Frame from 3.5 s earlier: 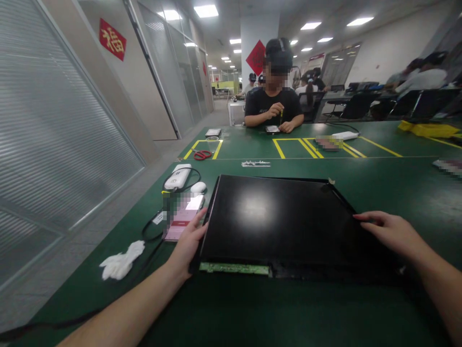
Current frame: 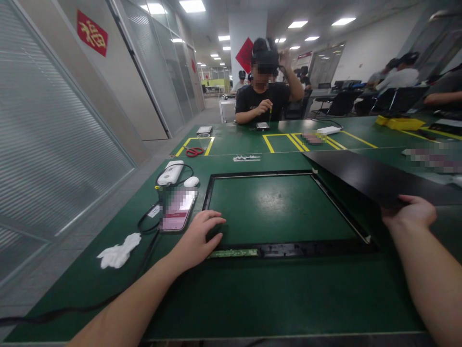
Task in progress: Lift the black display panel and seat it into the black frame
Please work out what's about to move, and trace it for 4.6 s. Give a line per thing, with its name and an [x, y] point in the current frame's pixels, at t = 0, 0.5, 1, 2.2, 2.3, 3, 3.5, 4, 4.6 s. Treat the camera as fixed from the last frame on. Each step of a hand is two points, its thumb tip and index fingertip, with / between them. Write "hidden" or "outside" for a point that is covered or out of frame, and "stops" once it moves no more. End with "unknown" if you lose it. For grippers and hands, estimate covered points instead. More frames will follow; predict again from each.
black display panel: hidden [382, 177] [380, 177] [295, 193] [289, 199] [264, 202] [260, 202] [268, 205] [269, 204]
left hand: [219, 234]/[226, 224] [220, 234]/[227, 225] [220, 234]/[227, 225] [202, 203]/[213, 199] [205, 211]/[212, 199] [199, 206]/[197, 193] [195, 204]/[192, 194] [210, 208]/[207, 201] [211, 208]/[210, 198]

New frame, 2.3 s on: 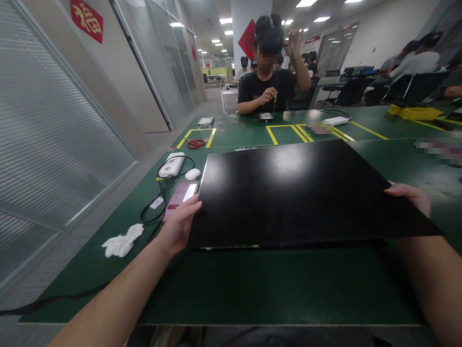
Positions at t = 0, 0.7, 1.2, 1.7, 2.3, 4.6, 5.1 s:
black display panel: [292, 192] [266, 194] [262, 194] [270, 197] [271, 197] stops
left hand: [205, 203]/[213, 191] [199, 198]/[197, 185] [195, 196]/[193, 186] [210, 200]/[207, 193] [211, 200]/[211, 190] [215, 212]/[212, 192] [215, 212]/[212, 191]
right hand: [380, 191]/[369, 178] [355, 187]/[343, 178] [362, 180]/[341, 178] [365, 180]/[346, 180] [356, 182]/[345, 182] [343, 191]/[342, 191] unknown

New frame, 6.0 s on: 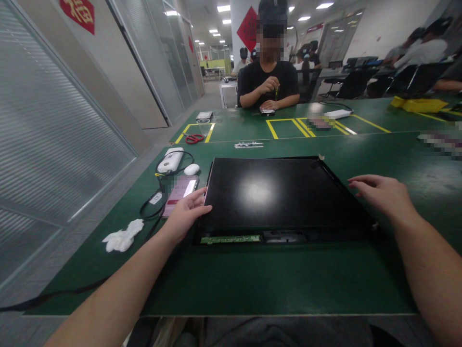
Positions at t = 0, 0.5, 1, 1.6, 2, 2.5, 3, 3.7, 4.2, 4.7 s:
left hand: [216, 208]/[211, 188] [215, 209]/[213, 189] [214, 210]/[214, 192] [215, 207]/[212, 189] [212, 212]/[211, 196] [213, 213]/[213, 198] [214, 213]/[214, 198] [217, 232]/[222, 205] stops
right hand: [353, 182]/[349, 184] [346, 190]/[342, 192] [345, 195]/[339, 193] stops

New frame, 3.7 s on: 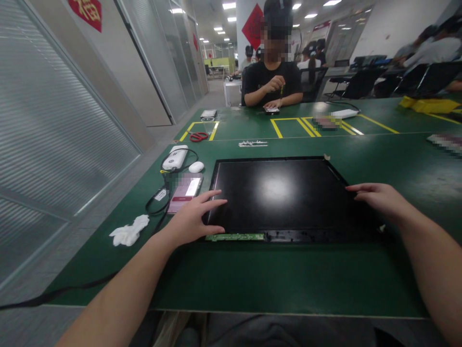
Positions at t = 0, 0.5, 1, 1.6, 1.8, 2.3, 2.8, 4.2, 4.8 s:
black display panel: [280, 193] [280, 193] [279, 193] [280, 194] [280, 193] [281, 191] [278, 189] [276, 188] [280, 183]
left hand: [222, 230]/[226, 203] [222, 228]/[227, 205] [223, 228]/[226, 205] [215, 208]/[216, 193] [212, 206]/[217, 192] [212, 200]/[208, 184] [212, 196]/[208, 184] [221, 206]/[218, 187] [220, 207]/[215, 182]
right hand: [354, 197]/[345, 191] [355, 199]/[345, 191] [354, 197]/[344, 191] [353, 194]/[345, 191] [352, 194]/[345, 192] [351, 194]/[346, 192] [350, 194]/[345, 192] [351, 194]/[345, 192] [350, 182]/[349, 182]

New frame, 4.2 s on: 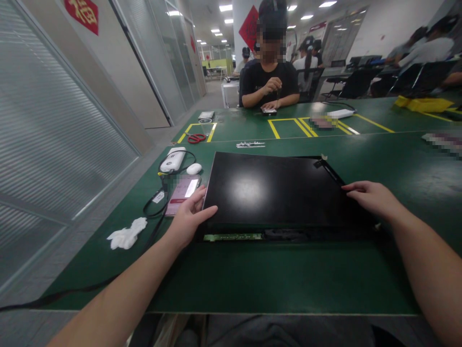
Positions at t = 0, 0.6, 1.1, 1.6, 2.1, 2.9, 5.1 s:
black display panel: [274, 189] [277, 184] [294, 173] [324, 169] [385, 156] [397, 167] [304, 162]
left hand: [218, 207]/[216, 189] [217, 209]/[212, 183] [214, 206]/[210, 181] [213, 202]/[223, 193] [228, 228]/[233, 210] [228, 228]/[233, 211] [212, 202]/[207, 181]
right hand: [347, 193]/[342, 192] [346, 181]/[345, 182] [383, 173]/[360, 173] [408, 171]/[375, 162] [448, 167]/[429, 148] [416, 181]/[414, 173] [386, 179]/[374, 174]

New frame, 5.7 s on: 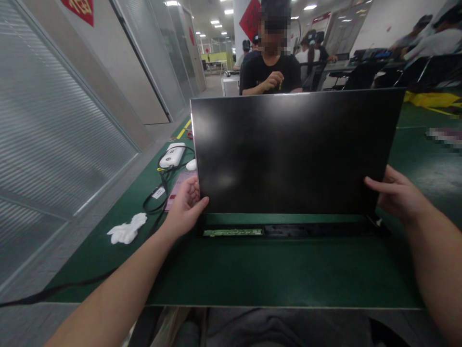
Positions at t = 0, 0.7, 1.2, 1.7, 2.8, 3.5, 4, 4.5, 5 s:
black display panel: [293, 154] [287, 173] [285, 178] [284, 178] [281, 181] [280, 183] [279, 185] stops
left hand: [211, 199]/[205, 180] [214, 206]/[212, 187] unknown
right hand: [360, 181]/[359, 164] [353, 183]/[351, 173] [349, 186]/[346, 175] [347, 187]/[343, 176] [340, 188]/[339, 186] [338, 190]/[341, 183] stops

